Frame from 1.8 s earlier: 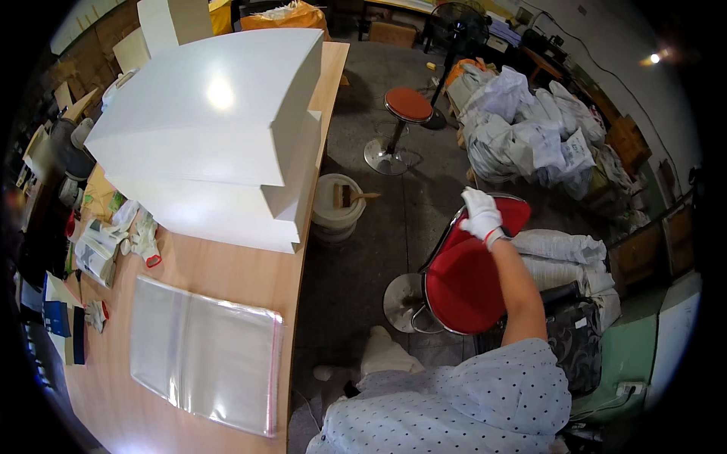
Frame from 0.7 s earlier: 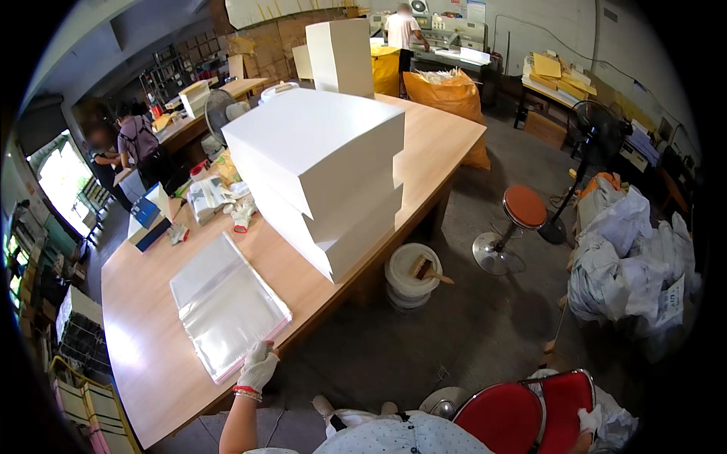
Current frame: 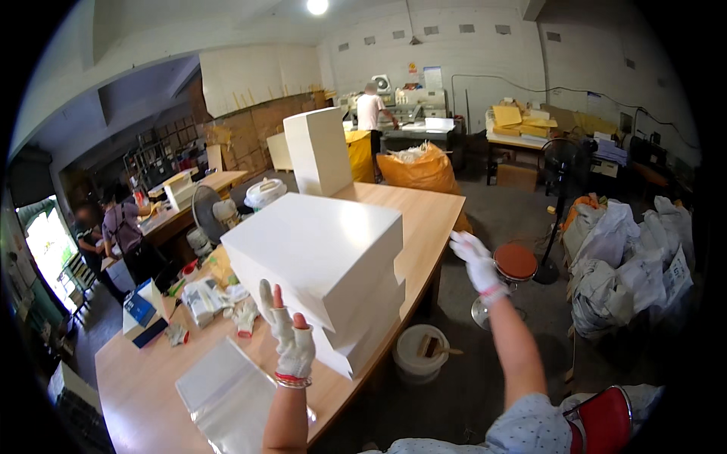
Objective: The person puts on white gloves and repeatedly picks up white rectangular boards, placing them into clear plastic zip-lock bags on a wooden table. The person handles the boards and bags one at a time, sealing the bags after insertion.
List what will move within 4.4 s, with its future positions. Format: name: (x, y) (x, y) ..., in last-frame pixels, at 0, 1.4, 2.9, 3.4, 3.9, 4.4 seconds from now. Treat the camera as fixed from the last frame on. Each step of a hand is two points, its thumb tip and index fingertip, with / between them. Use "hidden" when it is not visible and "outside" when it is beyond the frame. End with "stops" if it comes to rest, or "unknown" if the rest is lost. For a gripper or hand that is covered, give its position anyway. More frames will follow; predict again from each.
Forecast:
batch of white boards: (318, 241) (299, 237) (238, 258) (243, 246) (245, 275) (265, 270)
left hand: (301, 314)/(275, 286) (277, 404)/(279, 396) (250, 440)/(258, 432) (245, 421)/(248, 414) (277, 336)/(312, 313) (300, 365)/(313, 326)
right hand: (465, 242)/(458, 234) (333, 298)/(333, 283) (336, 290)/(333, 277) (322, 261)/(311, 252) (285, 367)/(262, 320) (320, 354)/(299, 316)

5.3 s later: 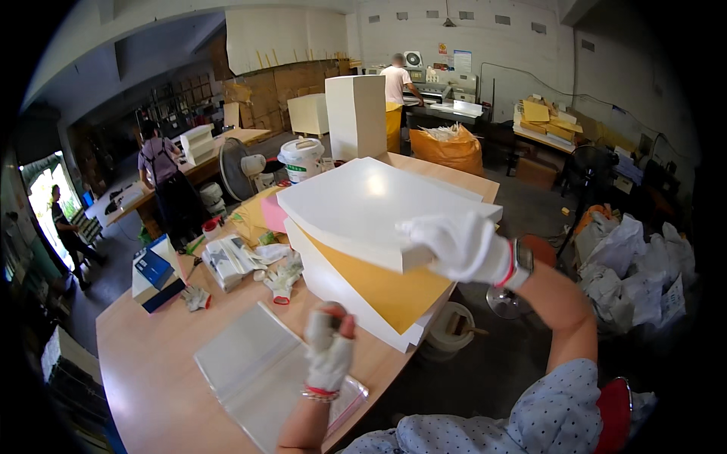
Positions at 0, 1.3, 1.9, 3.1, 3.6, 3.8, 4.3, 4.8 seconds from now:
batch of white boards: (384, 210) (401, 230) (397, 248) outside (370, 424) (362, 413) (352, 406) (310, 441)
clear plastic bag: (273, 375) (273, 375) (273, 375) (274, 383) (261, 381) (257, 381) (256, 385) (215, 445)
left hand: (350, 316)/(344, 303) (329, 236)/(334, 230) (402, 371)/(362, 315) (282, 429)/(279, 432) (265, 443)/(251, 440) (265, 440)/(271, 444) (282, 448)/(282, 446) outside
right hand: (430, 257)/(415, 236) (423, 190)/(425, 205) (479, 131)/(487, 133) (395, 427)/(397, 414) (379, 391)/(387, 380) (371, 379)/(382, 369) (366, 370)/(373, 361) (324, 412)/(333, 403)

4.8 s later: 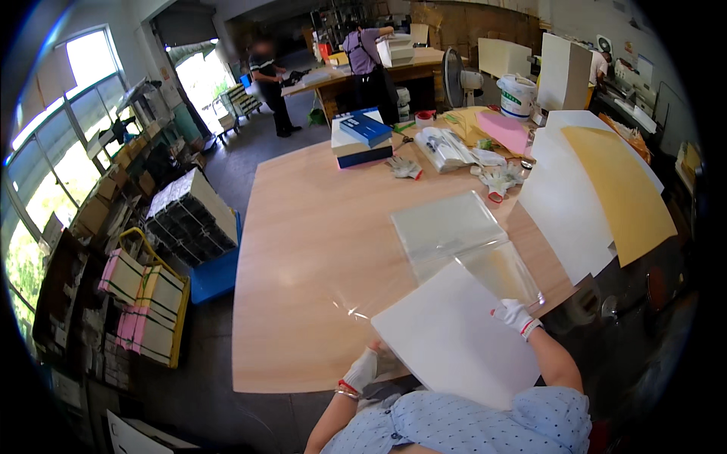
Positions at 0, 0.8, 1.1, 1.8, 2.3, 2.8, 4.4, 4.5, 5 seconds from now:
batch of white boards: (457, 337) (344, 323) (360, 340) (359, 347) (361, 341) (360, 325) (354, 330) stops
clear plastic bag: (381, 306) (300, 268) (314, 282) (327, 283) (339, 282) (353, 317) (347, 328) (346, 330) (344, 348)
left hand: (388, 342)/(397, 340) (283, 298)/(279, 292) (305, 320)/(303, 319) (303, 328)/(303, 329) (310, 332)/(311, 331) (326, 374)/(322, 376) (320, 414)/(322, 420) (322, 415)/(323, 423) (320, 424)/(334, 427)
right hand: (491, 311)/(496, 308) (347, 248)/(353, 251) (375, 285)/(388, 289) (375, 281)/(388, 284) (388, 287)/(391, 294) (421, 340)/(424, 348) (433, 385)/(439, 388) (432, 384)/(438, 384) (339, 427)/(341, 425)

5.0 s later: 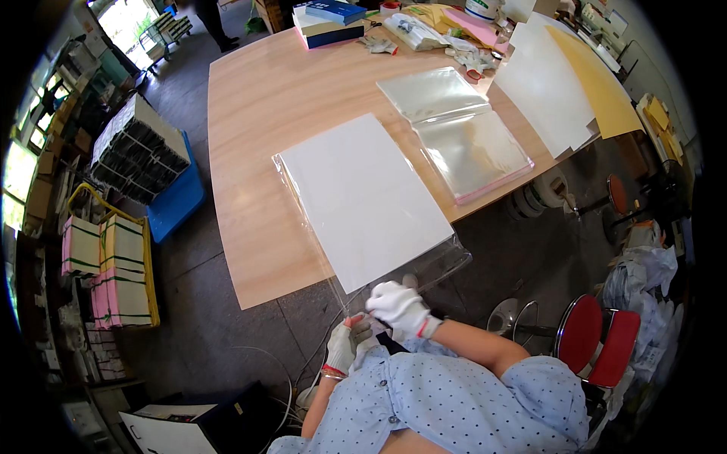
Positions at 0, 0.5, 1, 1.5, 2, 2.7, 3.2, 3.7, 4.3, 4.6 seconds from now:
clear plastic bag: (366, 209) (376, 210) (383, 209) (379, 208) (377, 210) (363, 212) (361, 211) (365, 214) (365, 212) (355, 204)
left hand: (346, 318)/(361, 318) (342, 325)/(339, 318) (429, 295)/(425, 295) (452, 288)/(449, 288) (385, 324)/(378, 320) (338, 321)/(345, 318) (333, 324)/(343, 318) (324, 323)/(323, 318) (343, 320)/(345, 317) (317, 290)/(319, 298)
right hand: (377, 309)/(378, 307) (389, 288)/(372, 287) (415, 245)/(403, 233) (411, 279)/(396, 261) (414, 309)/(413, 306) (375, 332)/(375, 327) (351, 329)/(353, 324) (535, 291)/(535, 283) (461, 253)/(461, 251) (446, 229)/(444, 229)

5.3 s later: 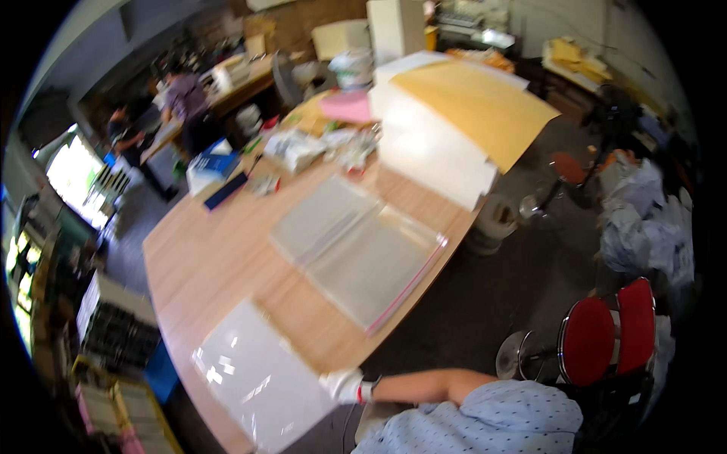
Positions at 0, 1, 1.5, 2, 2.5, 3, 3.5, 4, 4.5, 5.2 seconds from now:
batch of white boards: (264, 380) (234, 358) stops
batch of white boards: hidden (458, 77) (458, 77) (458, 77) (452, 75) (455, 74) (450, 83) (456, 88) (466, 43) (443, 73)
clear plastic bag: (264, 380) (234, 358) stops
yellow paper sheet: (483, 104) (470, 116) (294, 148) (296, 171) stops
yellow paper sheet: hidden hidden hidden hidden hidden hidden hidden (452, 122) (388, 100) (298, 164)
left hand: (281, 449)/(270, 441) (407, 108)/(413, 111) (280, 189)/(280, 187) (296, 198)/(297, 201) (296, 187)/(302, 189) (385, 168)/(385, 166) (453, 118)/(470, 116) (445, 118)/(447, 116) (342, 105)/(347, 104) (304, 180)/(307, 180)
right hand: (330, 386)/(331, 385) (497, 166)/(499, 166) (473, 185)/(470, 180) (514, 143)/(517, 134) (501, 112)/(500, 100) (502, 104)/(491, 89) (470, 134)/(456, 101) (491, 125)/(478, 105) (531, 31)/(527, 8) (518, 91)/(513, 78)

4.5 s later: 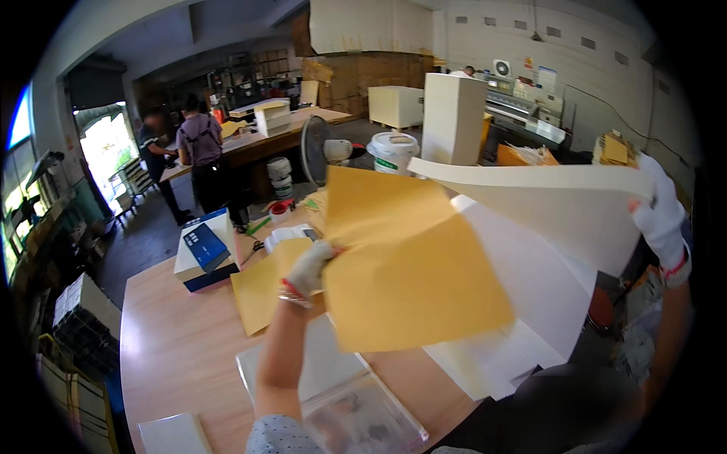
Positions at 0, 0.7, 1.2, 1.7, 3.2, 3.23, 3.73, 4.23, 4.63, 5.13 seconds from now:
batch of white boards: (545, 199) (499, 255) (534, 320) (508, 406) outside outside (425, 447) (409, 439) (377, 419) (377, 426)
clear plastic bag: (329, 392) (329, 392) (329, 392) (329, 392) (326, 394) (326, 393) (321, 392) (318, 394) (316, 373) (323, 387)
yellow paper sheet: (409, 261) (291, 278) (284, 281) stops
left hand: (346, 249)/(353, 247) (294, 297)/(299, 297) (492, 351)/(509, 350) outside outside outside outside outside (298, 410)/(281, 404) (315, 420)/(310, 414)
right hand: (643, 208)/(650, 167) (594, 328)/(596, 300) (578, 434)/(583, 421) (584, 344)/(582, 341) (453, 439)/(465, 437) (453, 436)/(465, 434) (462, 414)/(476, 414) (445, 411)/(459, 410) (415, 383)/(424, 376) (395, 375)/(404, 371)

